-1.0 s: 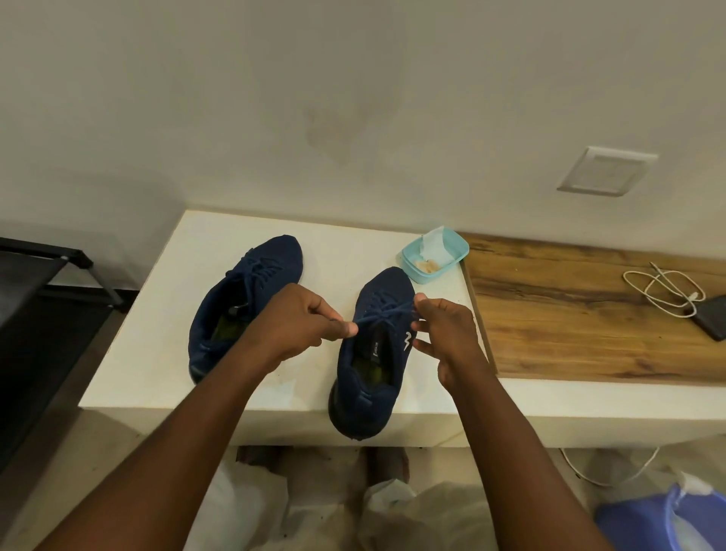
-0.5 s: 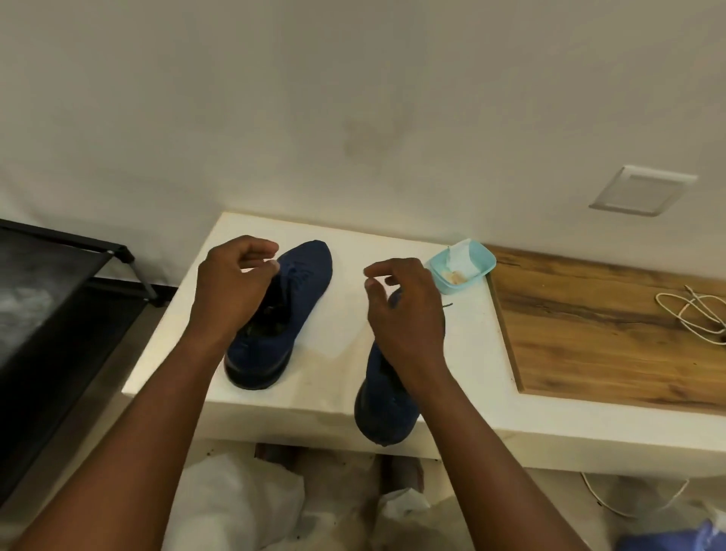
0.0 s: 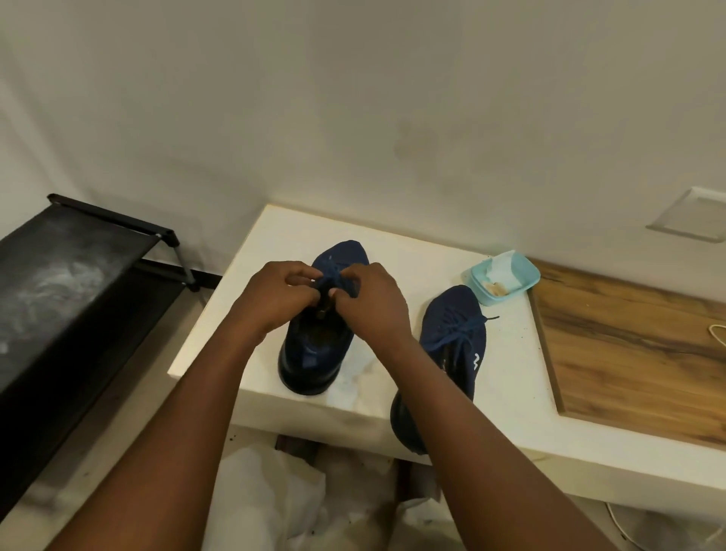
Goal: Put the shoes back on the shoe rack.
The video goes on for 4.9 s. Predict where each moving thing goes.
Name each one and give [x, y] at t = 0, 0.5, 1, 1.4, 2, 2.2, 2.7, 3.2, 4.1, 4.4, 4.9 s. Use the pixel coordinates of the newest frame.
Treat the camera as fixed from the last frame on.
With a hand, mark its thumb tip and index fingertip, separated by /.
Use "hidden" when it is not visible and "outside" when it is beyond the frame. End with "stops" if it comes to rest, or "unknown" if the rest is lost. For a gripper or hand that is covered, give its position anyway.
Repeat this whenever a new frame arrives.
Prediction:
navy blue sneaker (left foot): [322, 316] [322, 316] [322, 316] [322, 316] [322, 316] [322, 316] [322, 316] [329, 319] [326, 244] [262, 166] [61, 27]
navy blue sneaker (right foot): [442, 364] [442, 364] [442, 364] [442, 364] [442, 364] [442, 364] [442, 364] [444, 369] [425, 260] [348, 175] [184, 6]
left hand: [314, 297]/[321, 275] [325, 243]/[337, 268] [343, 244]/[346, 257] [334, 244]/[341, 250] [337, 248]/[341, 259] [337, 252]/[337, 257] [327, 257]/[329, 264] [364, 301]/[337, 311] [340, 288]/[337, 270] [294, 206]/[287, 197] [106, 97]/[84, 60]
right hand: [334, 290]/[341, 273] [338, 281]/[331, 266] [355, 281]/[350, 280] [351, 289]/[348, 298] [355, 298]/[350, 304] [356, 307]/[351, 299] [348, 308]/[350, 308] [378, 367]/[415, 371] [418, 325]/[419, 308] [344, 216]/[347, 210] outside/[178, 18]

